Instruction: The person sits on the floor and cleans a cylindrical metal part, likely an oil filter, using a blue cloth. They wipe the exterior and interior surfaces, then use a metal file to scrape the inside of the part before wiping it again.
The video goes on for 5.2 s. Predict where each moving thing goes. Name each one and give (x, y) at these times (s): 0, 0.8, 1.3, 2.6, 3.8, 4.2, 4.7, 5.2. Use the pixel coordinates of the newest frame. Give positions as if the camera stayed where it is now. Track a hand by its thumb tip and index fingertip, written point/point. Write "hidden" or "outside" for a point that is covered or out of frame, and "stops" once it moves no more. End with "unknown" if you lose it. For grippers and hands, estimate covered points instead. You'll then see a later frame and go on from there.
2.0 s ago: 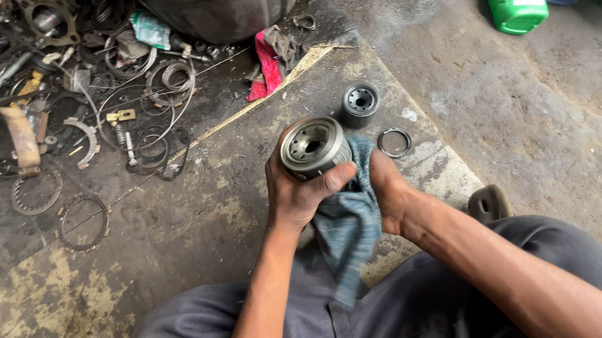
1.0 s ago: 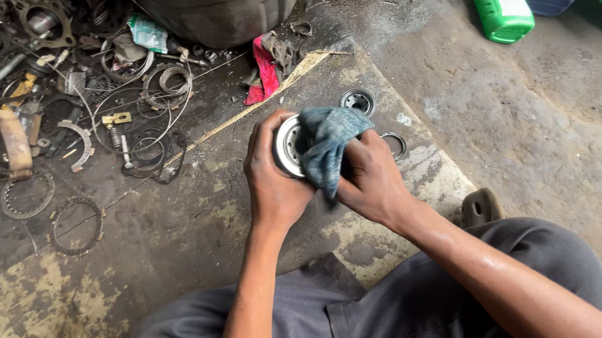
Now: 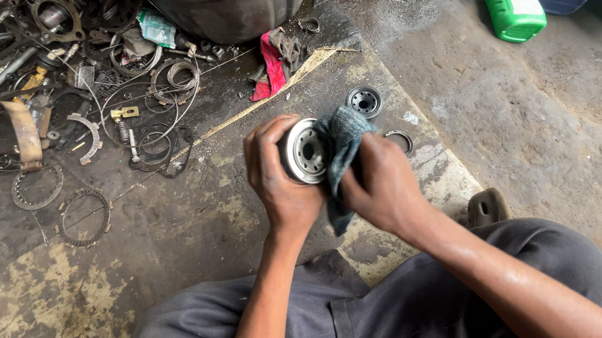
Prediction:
oil filter with silver top: (307, 150) (286, 138) (282, 139) (328, 156) (334, 155) (335, 154) (339, 159) (314, 157)
blue cloth: (344, 150) (459, 90) (445, 243) (371, 196) (369, 194) (368, 198) (367, 197) (362, 207)
left hand: (329, 148)/(294, 122) (312, 140)/(261, 111) (308, 142)/(261, 111) (340, 156)/(314, 129) (351, 159)/(321, 128) (352, 161)/(322, 129) (354, 165)/(328, 132) (333, 154)/(299, 136)
right hand: (342, 161)/(349, 151) (465, 73)/(460, 65) (444, 260)/(416, 248) (348, 140)/(351, 137) (346, 143)/(346, 128) (343, 144)/(340, 134) (346, 140)/(344, 131) (334, 153)/(323, 139)

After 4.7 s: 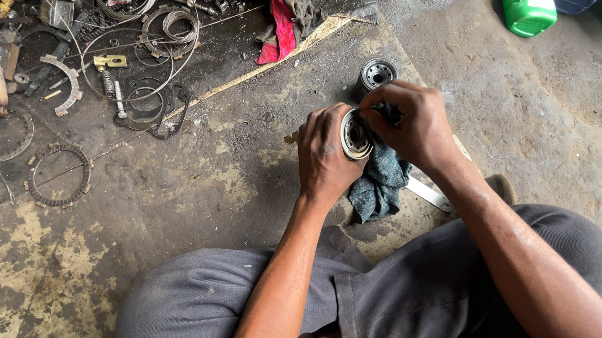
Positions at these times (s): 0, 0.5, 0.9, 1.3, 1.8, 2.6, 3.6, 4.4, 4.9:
oil filter with silver top: (354, 134) (330, 129) (330, 116) (331, 123) (336, 125) (320, 131) (324, 126) (316, 123) (316, 122)
blue cloth: (380, 176) (374, 186) (374, 188) (374, 182) (373, 181) (367, 191) (368, 185) (365, 185) (361, 187)
left hand: (367, 143)/(348, 104) (349, 129)/(320, 105) (338, 140)/(313, 89) (347, 148)/(321, 93) (364, 148)/(314, 79) (329, 132)/(302, 101) (343, 138)/(308, 103) (329, 129)/(301, 99) (325, 129)/(302, 99)
right hand: (364, 115)/(364, 105) (349, 128)/(339, 113) (337, 153)/(347, 96) (352, 151)/(341, 96) (354, 155)/(341, 99) (346, 159)/(337, 118) (336, 158)/(332, 104) (344, 129)/(341, 119) (335, 138)/(337, 126)

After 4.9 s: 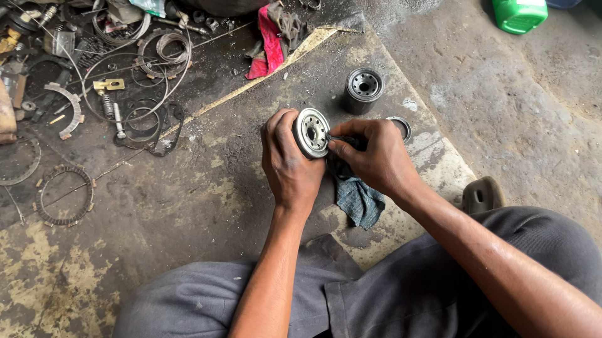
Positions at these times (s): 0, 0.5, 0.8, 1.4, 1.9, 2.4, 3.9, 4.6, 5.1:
oil filter with silver top: (310, 133) (310, 138) (315, 137) (316, 139) (329, 146) (335, 150) (330, 143) (305, 133) (327, 140)
left hand: (321, 138)/(295, 112) (304, 135)/(292, 116) (316, 145)/(300, 116) (322, 142)/(300, 116) (338, 143)/(318, 121) (329, 162)/(331, 125) (341, 146)/(316, 118) (322, 141)/(288, 110) (340, 144)/(318, 111)
right hand: (330, 147)/(332, 135) (324, 166)/(320, 156) (331, 162)/(324, 152) (334, 165)/(335, 148) (350, 136)/(355, 123) (350, 131)/(364, 120) (350, 118)/(346, 115) (364, 135)/(358, 127) (342, 149)/(334, 144)

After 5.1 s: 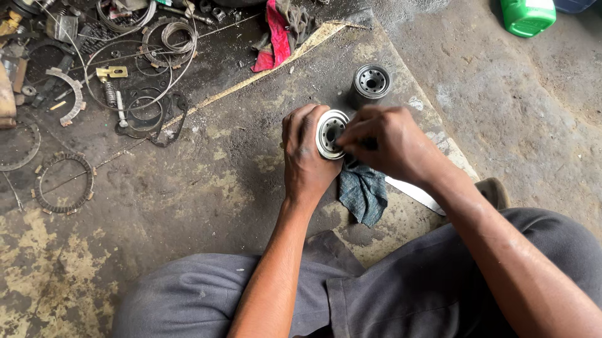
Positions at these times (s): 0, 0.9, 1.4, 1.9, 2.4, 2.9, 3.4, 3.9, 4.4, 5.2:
oil filter with silver top: (331, 134) (337, 140) (332, 134) (324, 131) (342, 148) (348, 150) stops
blue cloth: (362, 190) (361, 176) (360, 195) (373, 214) (371, 236) (359, 226) (282, 206) (274, 176) (287, 153) (315, 149)
black rubber gasket ring: (399, 129) (399, 129) (399, 129) (399, 129) (399, 129) (399, 129) (399, 129) (388, 139) (402, 120) hidden
left hand: (343, 140)/(324, 105) (354, 144)/(328, 109) (343, 149)/(323, 110) (343, 141)/(310, 107) (357, 170)/(334, 123) (350, 135)/(312, 105) (263, 134)/(277, 173) (221, 124)/(273, 145) (282, 127)/(287, 133) (309, 135)/(313, 130)
right hand: (346, 144)/(338, 139) (369, 122)/(362, 112) (334, 152)/(329, 144) (360, 256)/(351, 254) (348, 325)/(336, 318) (331, 208)/(315, 197) (410, 98)/(411, 81) (406, 127)/(405, 115) (412, 106)/(415, 106) (339, 146)/(339, 141)

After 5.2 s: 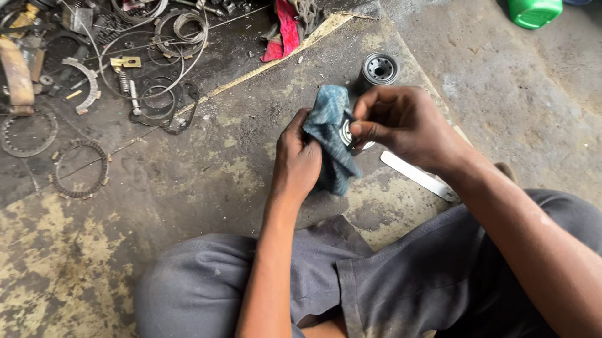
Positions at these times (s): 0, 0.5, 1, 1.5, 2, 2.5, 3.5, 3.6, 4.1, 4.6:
blue cloth: (330, 136) (350, 139) (321, 147) (337, 141) (344, 142) (328, 145) (360, 141) (361, 140) (334, 144) (309, 143)
black rubber gasket ring: hidden hidden (343, 120) (340, 120) (337, 120) (334, 120) hidden hidden hidden (307, 121)
left hand: (325, 123)/(329, 118) (326, 106)/(330, 131) (273, 118)/(297, 126) (300, 114)/(324, 111) (317, 110)/(339, 105) (299, 99)/(311, 124) (353, 137)/(348, 126) (355, 131)/(349, 126) (310, 117)/(318, 123) (281, 105)/(291, 102)
right hand: (355, 132)/(355, 127) (355, 105)/(353, 109) (341, 128)/(338, 116) (358, 111)/(359, 112) (358, 124)/(351, 103) (359, 138)/(349, 120) (360, 121)/(355, 112) (361, 111)/(350, 109) (352, 135)/(345, 106) (362, 141)/(357, 137)

